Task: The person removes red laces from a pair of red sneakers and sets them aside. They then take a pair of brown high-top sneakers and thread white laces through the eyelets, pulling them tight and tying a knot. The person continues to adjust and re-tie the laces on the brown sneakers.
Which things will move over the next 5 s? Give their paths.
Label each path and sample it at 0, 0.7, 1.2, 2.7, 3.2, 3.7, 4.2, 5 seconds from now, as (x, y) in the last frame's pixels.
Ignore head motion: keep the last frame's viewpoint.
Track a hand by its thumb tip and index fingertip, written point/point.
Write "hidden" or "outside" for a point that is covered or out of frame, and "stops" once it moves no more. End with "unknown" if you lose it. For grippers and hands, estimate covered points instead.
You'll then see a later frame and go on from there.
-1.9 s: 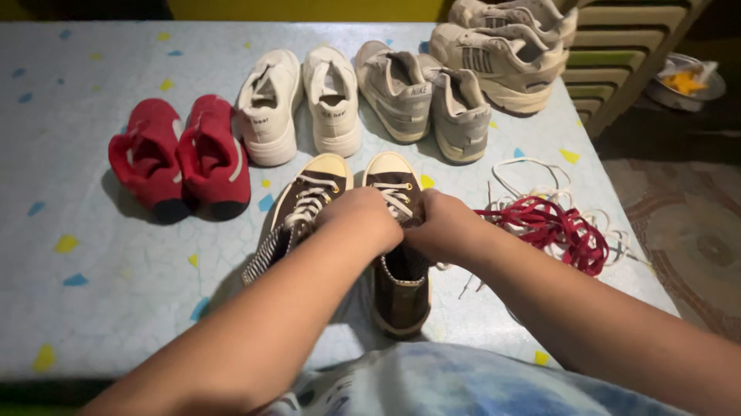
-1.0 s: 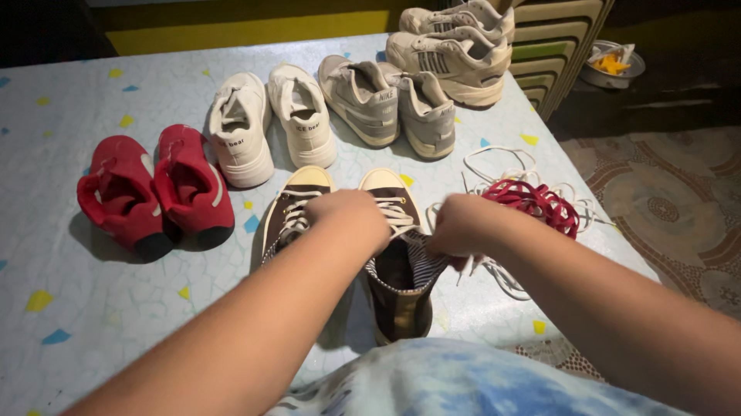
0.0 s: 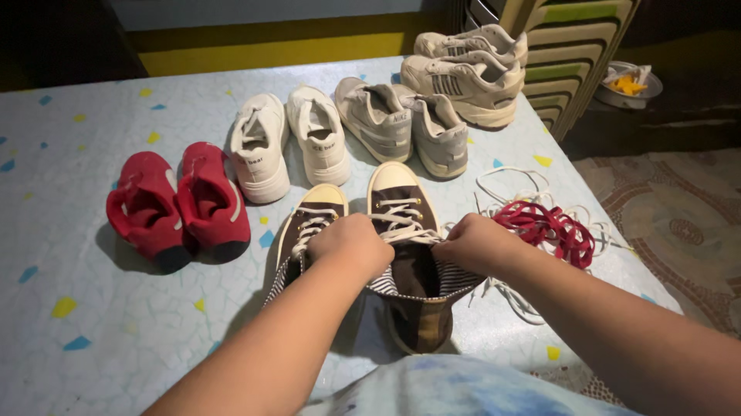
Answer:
brown high-top sneaker: (412, 257) (407, 266) (409, 264) (406, 268) (406, 274) (403, 271) stops
white shoelace of a brown sneaker: (402, 224) (397, 227) (381, 214) (390, 223) (390, 215) (387, 209) (377, 203) (377, 204)
left hand: (378, 247)/(361, 240) (393, 250)/(375, 243) (375, 166)/(384, 183) (386, 196)/(379, 216) (388, 173)/(405, 190) (387, 228)/(394, 236) (350, 139)/(367, 152) (362, 181)/(368, 190)
right hand: (436, 252)/(447, 255) (430, 242)/(434, 254) (430, 229)/(420, 244) (407, 256)/(421, 253) (384, 248)/(388, 244) (395, 167)/(381, 177) (373, 236)/(377, 247) (417, 165)/(399, 174)

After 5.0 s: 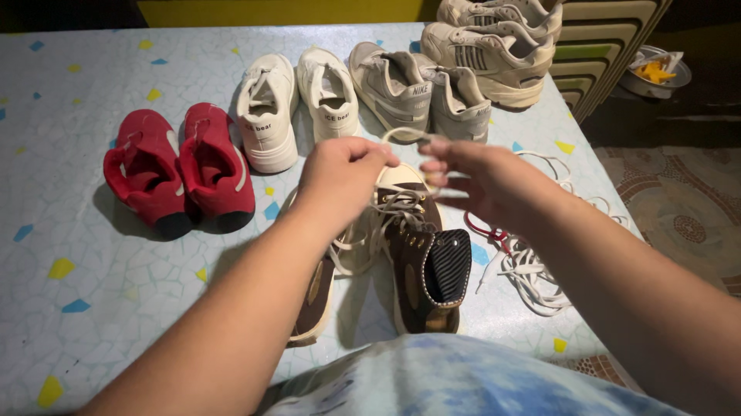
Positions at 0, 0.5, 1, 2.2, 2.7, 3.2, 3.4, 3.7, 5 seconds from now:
white shoelace of a brown sneaker: (399, 185) (393, 191) (437, 211) (466, 192) (475, 193) (475, 196) (474, 192) (462, 200) (412, 202)
left hand: (386, 159)/(390, 169) (454, 219)/(443, 225) (434, 234)/(429, 226) (456, 213)/(450, 214) (490, 154)/(487, 166) (458, 226)/(452, 220) (459, 228)/(452, 222) (472, 176)/(469, 186) (410, 214)/(403, 227)
right hand: (447, 146)/(425, 154) (445, 234)/(433, 235) (454, 185)/(454, 189) (494, 188)/(472, 171) (461, 220)/(448, 224) (490, 176)/(474, 177) (498, 163)/(486, 162) (486, 189)/(465, 187) (429, 237)/(446, 228)

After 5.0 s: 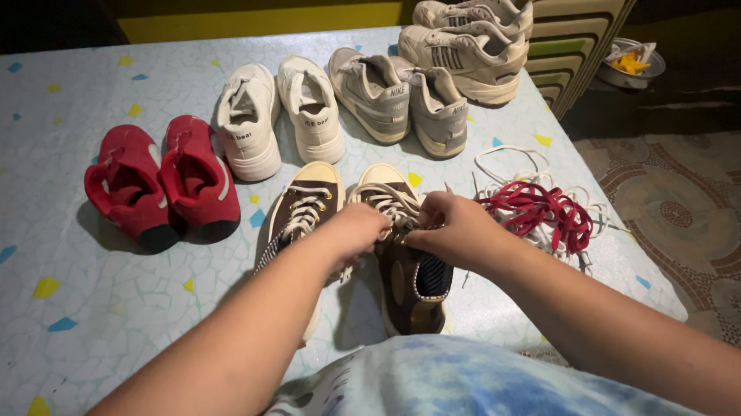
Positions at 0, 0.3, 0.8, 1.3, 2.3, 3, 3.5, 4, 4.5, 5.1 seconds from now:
brown high-top sneaker: (408, 257) (405, 257) (406, 259) (404, 258) (403, 262) (403, 266) (403, 273) (405, 277) (405, 264) (401, 261)
white shoelace of a brown sneaker: (391, 208) (394, 214) (386, 206) (387, 210) (382, 214) (376, 210) (367, 197) (380, 231) (383, 207) (376, 210)
left hand: (391, 220)/(386, 233) (392, 202)/(386, 220) (405, 170)/(405, 200) (382, 233)/(383, 229) (376, 218)/(377, 220) (371, 222)/(376, 224) (354, 175)/(369, 177) (378, 206)/(392, 232) (417, 233)/(381, 203) (413, 248)/(386, 217)
right hand: (409, 242)/(425, 232) (427, 243)/(426, 236) (392, 236)/(395, 234) (390, 180)/(386, 196) (392, 202)/(382, 202) (391, 191)/(384, 197) (374, 217)/(368, 221) (385, 203)/(373, 213) (410, 229)/(403, 229) (402, 225)/(399, 231)

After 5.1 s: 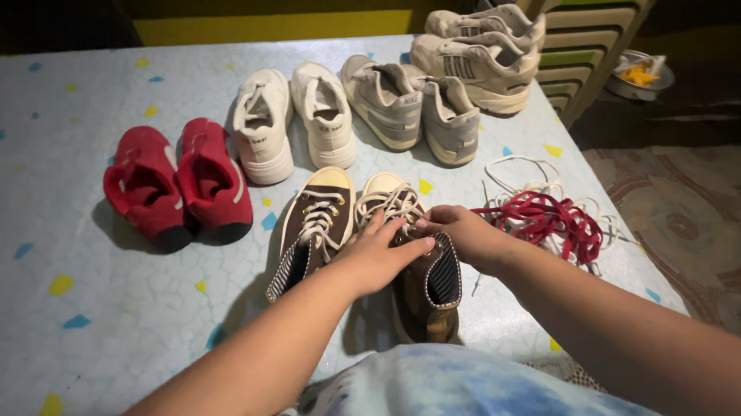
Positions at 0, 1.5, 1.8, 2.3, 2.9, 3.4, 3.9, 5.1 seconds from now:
white shoelace of a brown sneaker: (394, 208) (397, 204) (397, 203) (398, 202) (399, 202) (397, 202) (395, 203) (421, 198)
left hand: (432, 246)/(404, 215) (439, 236)/(407, 213) (439, 236)/(406, 212) (440, 241)/(406, 213) (444, 245)/(407, 215) (444, 243)/(409, 215) (444, 252)/(402, 212) (447, 232)/(427, 232)
right hand: (420, 223)/(415, 229) (425, 226)/(421, 225) (425, 226)/(422, 226) (424, 222)/(422, 227) (425, 223)/(423, 229) (423, 222)/(420, 228) (423, 213)/(427, 224) (442, 181)/(428, 184)

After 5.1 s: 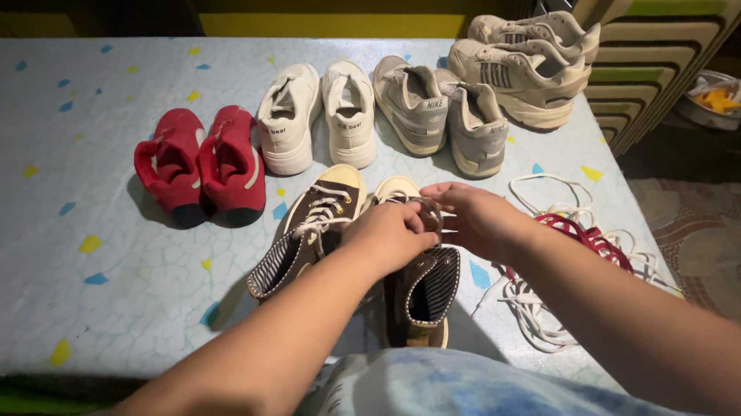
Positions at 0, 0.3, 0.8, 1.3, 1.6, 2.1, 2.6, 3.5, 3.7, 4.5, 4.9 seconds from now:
white shoelace of a brown sneaker: (412, 206) (424, 208) (423, 202) (446, 195) (443, 218) (439, 208) (408, 220) stops
left hand: (435, 244)/(416, 241) (434, 245)/(422, 241) (424, 174)/(428, 189) (443, 232)/(427, 237) (449, 183)/(449, 198) (416, 176)/(413, 185) (413, 195)/(393, 205) (405, 233)/(389, 229) (405, 230)/(397, 229) (400, 221)/(391, 230) (407, 228)/(398, 230)
right hand: (434, 191)/(421, 193) (440, 188)/(429, 184) (433, 238)/(422, 243) (473, 160)/(452, 165) (451, 226)/(425, 213) (476, 150)/(455, 151) (476, 204)/(486, 221) (415, 229)/(415, 235) (413, 225)/(417, 229) (408, 229)/(411, 240) (410, 232)/(414, 241)

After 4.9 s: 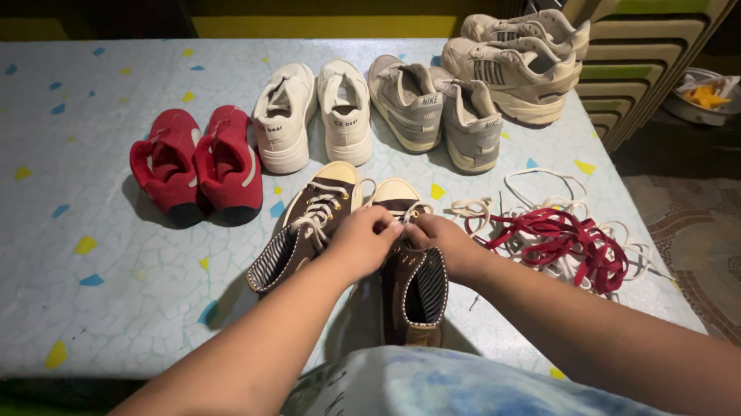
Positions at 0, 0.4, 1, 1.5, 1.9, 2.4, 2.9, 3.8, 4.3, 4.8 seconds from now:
white shoelace of a brown sneaker: (408, 216) (406, 218) (401, 208) (411, 180) (381, 152) (405, 167) (393, 223) (399, 212) (412, 201) (421, 185)
left hand: (402, 225)/(393, 227) (408, 200)/(398, 226) (400, 148)/(407, 175) (397, 196)/(403, 230) (370, 53)/(405, 75) (403, 185)/(397, 223) (336, 75)/(335, 117) (414, 247)/(380, 207) (424, 209)/(409, 221) (427, 213)/(416, 222)
right hand: (405, 228)/(409, 238) (397, 228)/(405, 234) (392, 244)/(385, 241) (444, 120)/(421, 117) (380, 226)/(371, 239) (463, 97)/(441, 100) (445, 185)/(430, 194) (417, 189)/(412, 191) (425, 180)/(403, 186) (438, 149)/(424, 149)

